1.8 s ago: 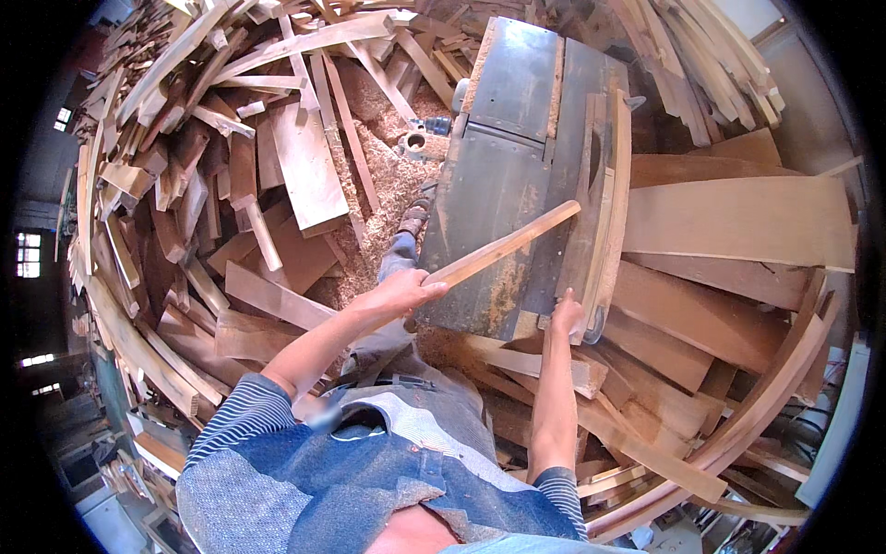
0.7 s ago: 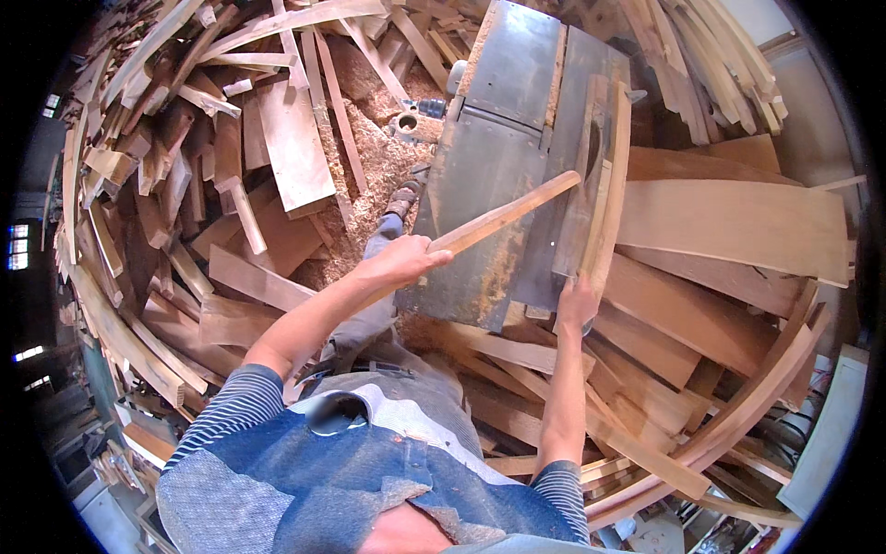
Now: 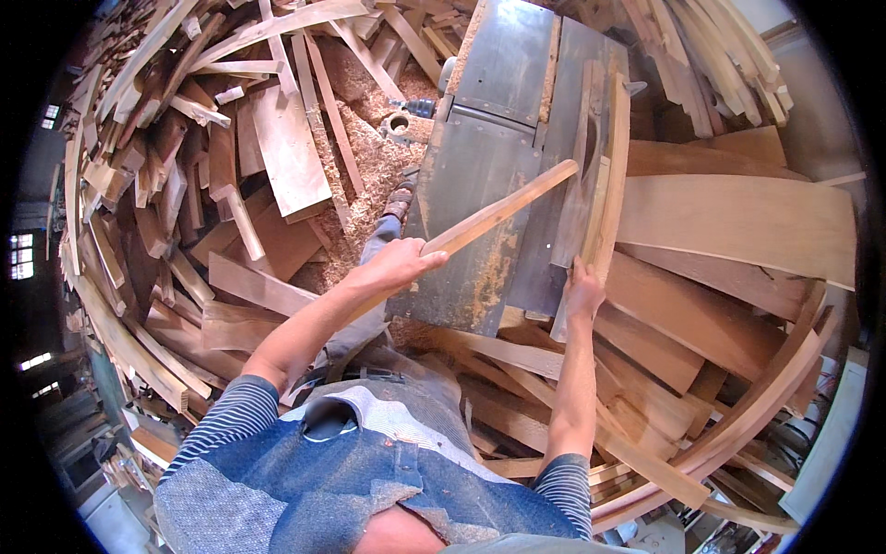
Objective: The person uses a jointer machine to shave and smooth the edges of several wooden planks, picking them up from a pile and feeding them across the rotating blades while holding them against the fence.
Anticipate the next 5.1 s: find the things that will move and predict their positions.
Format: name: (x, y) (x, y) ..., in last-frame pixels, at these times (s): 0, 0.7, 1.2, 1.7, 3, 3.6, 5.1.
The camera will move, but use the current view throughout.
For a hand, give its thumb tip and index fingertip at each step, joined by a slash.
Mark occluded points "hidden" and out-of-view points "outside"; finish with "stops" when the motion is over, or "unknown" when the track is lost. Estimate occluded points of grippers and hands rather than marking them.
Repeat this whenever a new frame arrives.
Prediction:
long reddish-brown wooden stick: (479, 224) (473, 253) (474, 250) (475, 247) (477, 245) (436, 257) (387, 85)
pale tapered wooden slat: (584, 166) (589, 148) (591, 133) (591, 122) (599, 97) (609, 120) (602, 85)
left hand: (446, 258)/(422, 263) (425, 293)/(401, 297) (425, 292)/(405, 293) (424, 288)/(403, 291) (423, 287)/(401, 292) (389, 310)/(376, 320) (336, 111)/(330, 131)
right hand: (574, 278)/(576, 259) (579, 254)/(582, 240) (580, 241)/(585, 227) (584, 228)/(587, 215) (588, 201)/(592, 188) (617, 370)/(621, 367) (605, 100)/(618, 104)

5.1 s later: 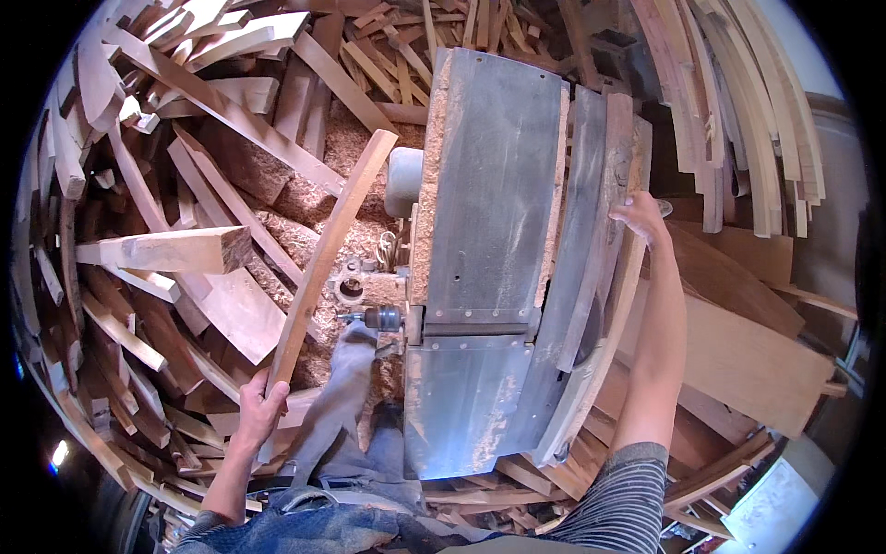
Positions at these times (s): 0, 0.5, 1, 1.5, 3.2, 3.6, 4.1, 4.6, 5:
long reddish-brown wooden stick: (318, 270) (328, 290) (453, 478) (481, 497) (350, 475) (415, 471) (344, 430) (297, 419) (288, 413)
pale tapered wooden slat: (613, 208) (774, 168) outside (500, 488) (478, 484) (451, 489) (484, 489) (527, 446) (541, 417)
thin wooden offcut: (588, 256) (588, 256) (588, 256) (588, 256) (588, 256) (588, 256) (588, 256) (588, 256) (596, 226)
left hand: (285, 381)/(285, 377) (301, 395)/(301, 384) (464, 534)/(460, 501) (492, 523)/(491, 503) (389, 515)/(374, 497) (430, 513)/(437, 483) (384, 478)/(364, 469) (316, 469)/(302, 456) (303, 462)/(285, 451)
right hand: (611, 215)/(625, 214) (769, 131)/(772, 128) outside (470, 528)/(475, 511) (473, 536)/(465, 529) outside/(466, 548) (476, 534)/(483, 523) (507, 476)/(520, 463) (520, 442)/(529, 430)

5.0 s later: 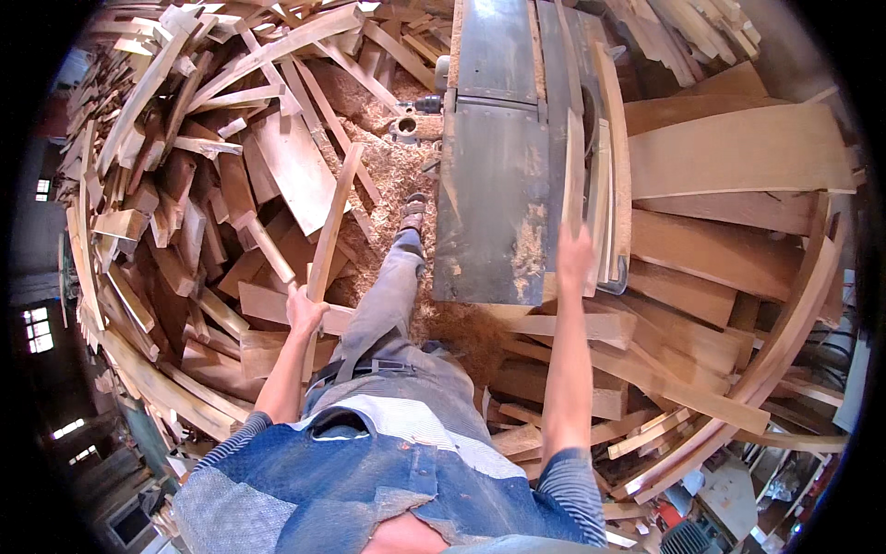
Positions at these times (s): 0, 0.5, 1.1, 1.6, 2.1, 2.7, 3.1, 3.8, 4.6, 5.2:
long reddish-brown wooden stick: (327, 249) (374, 183) (466, 265) (470, 268) (482, 257) stops
pale tapered wooden slat: (573, 177) (555, 178) (548, 282) (536, 286) (487, 256) (508, 284) (494, 271) (450, 232) (496, 270) (525, 284)
thin wooden offcut: (570, 55) (534, 10) hidden hidden hidden hidden hidden hidden hidden hidden
flat tan wooden strip: (597, 208) (597, 208) (597, 208) (597, 208) (596, 209) (574, 317) (541, 316) (468, 260) (492, 289) (531, 300)
thin pale wooden lath: (606, 208) (606, 208) (606, 208) (606, 208) (606, 208) (606, 208) (606, 208) (605, 217) (657, 461) hidden
left hand: (324, 305)/(309, 289) (374, 249)/(367, 237) (480, 275)/(460, 267) (503, 286)/(486, 276) (497, 277)/(489, 275) (516, 313)/(507, 303) (507, 302)/(498, 292) (478, 272)/(464, 253) (506, 306)/(502, 290) (542, 317)/(533, 300)
right hand: (564, 227)/(573, 231) (570, 241)/(550, 250) (537, 353)/(557, 336) (515, 354)/(537, 339) (573, 280)/(587, 286) (538, 393)/(540, 398) (520, 403)/(514, 398) (593, 286)/(598, 294) (574, 459)/(566, 460) (594, 450)/(597, 443)

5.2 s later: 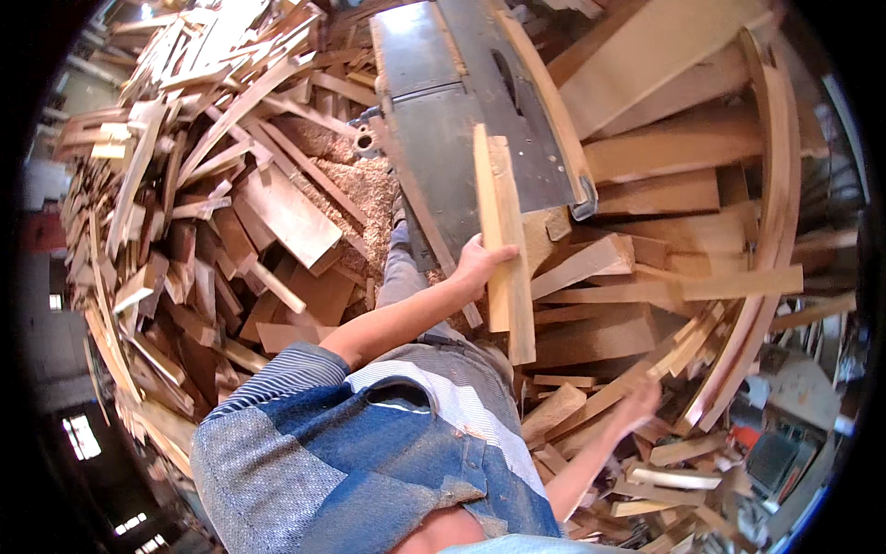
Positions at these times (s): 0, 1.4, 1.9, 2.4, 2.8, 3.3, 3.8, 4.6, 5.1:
long reddish-brown wooden stick: (421, 215) (417, 212) (481, 235) (598, 304) (565, 338) (576, 360) (583, 353) (452, 213) (453, 207)
pale tapered wooden slat: (490, 224) (454, 213) (420, 206) (536, 217) (545, 187) (546, 182) (543, 181) (395, 236) (393, 240)
flat tan wooden strip: (514, 249) (549, 146) (549, 146) (549, 146) (549, 146) (549, 146) (549, 146) (549, 146) (553, 153)
left hand: (515, 248)/(506, 239) (458, 209)/(468, 223) (409, 202)/(435, 215) (539, 219)/(537, 219) (543, 188)/(536, 189) (543, 182)/(540, 186) (551, 187)/(539, 178) (402, 241)/(392, 238) (400, 248)/(391, 243)
right hand: (633, 379)/(635, 373) (459, 300)/(463, 299) (513, 343)/(515, 341) (555, 450)/(560, 452) (532, 480)/(538, 479) (544, 494)/(546, 494) (539, 482)/(540, 485) (496, 281)/(505, 284) (581, 225)/(579, 228)

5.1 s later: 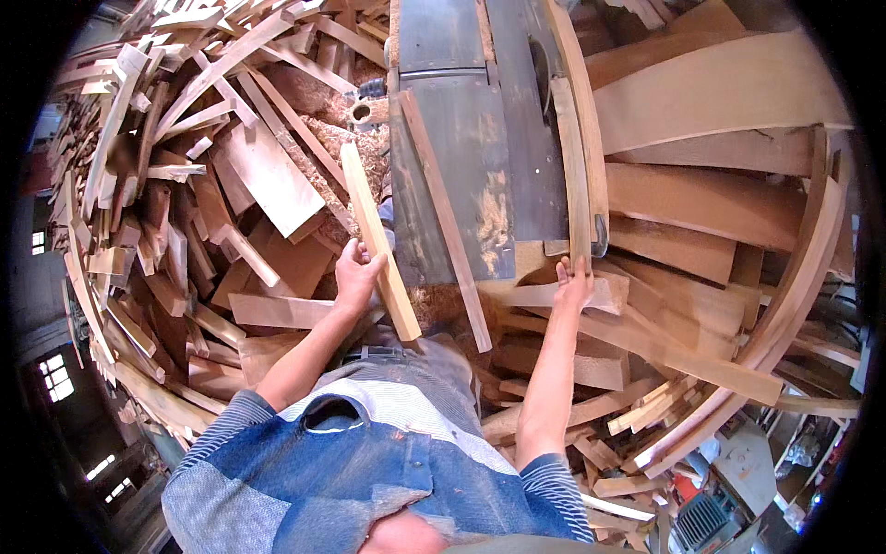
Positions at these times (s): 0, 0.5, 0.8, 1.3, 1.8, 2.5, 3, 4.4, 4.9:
pale tapered wooden slat: (378, 244) (406, 241) (419, 234) (446, 236) (522, 240) (561, 220) (561, 199) (561, 160) (561, 149)
flat tan wooden strip: (574, 173) (568, 218) (562, 225) (573, 166) (576, 158) stops
left hand: (384, 255)/(374, 247) (411, 259)/(403, 247) (421, 259)/(410, 250) (446, 263)/(437, 252) (528, 256)/(516, 245) (556, 215)/(550, 196) (558, 197)/(555, 185) (559, 192)/(557, 176) (557, 179)/(556, 167)
right hand: (583, 258)/(580, 258) (556, 312)/(565, 308) (548, 314)/(569, 315) (566, 253)/(589, 258) (520, 337)/(518, 331) (564, 307)/(559, 302) (560, 292)/(550, 302) (564, 233)/(556, 247) (563, 222)/(554, 237)

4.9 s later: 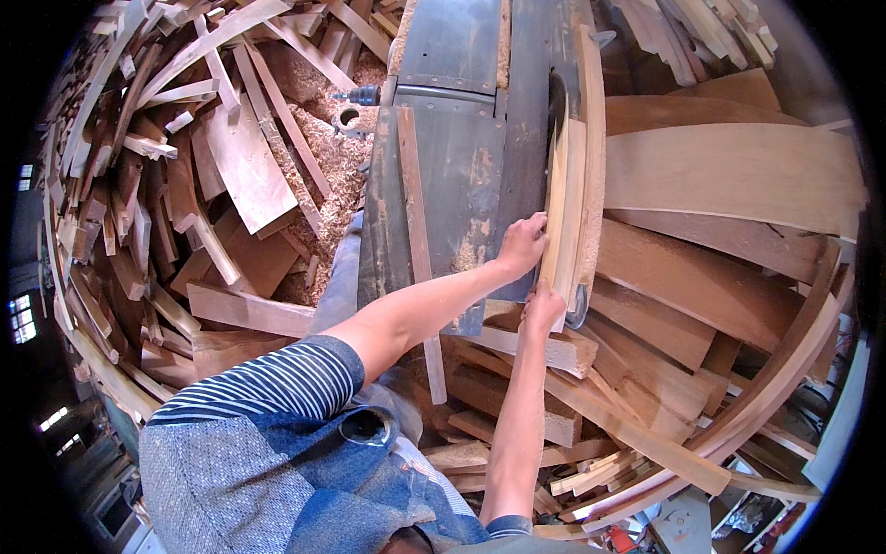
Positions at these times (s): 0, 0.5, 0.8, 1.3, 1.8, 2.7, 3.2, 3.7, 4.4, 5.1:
pale tapered wooden slat: (556, 202) (556, 191) (558, 192) (555, 193) (558, 180) (560, 144) (560, 132) (560, 122) (561, 109) (561, 94)
left hand: (546, 235)/(547, 221) (547, 224)/(547, 210) (549, 219)/(550, 204) (547, 220)/(548, 204) (548, 220)/(549, 204) (400, 210)/(367, 191) (400, 211)/(368, 191) (399, 211)/(370, 194) stops
right hand: (542, 280)/(529, 293) (543, 268)/(531, 280) (551, 274)/(547, 282) (553, 276)/(559, 278) (556, 263)/(560, 266) (564, 235)/(567, 237) (566, 221)/(570, 225) (565, 207)/(570, 212) (568, 191)/(572, 195) (569, 173)/(573, 177)

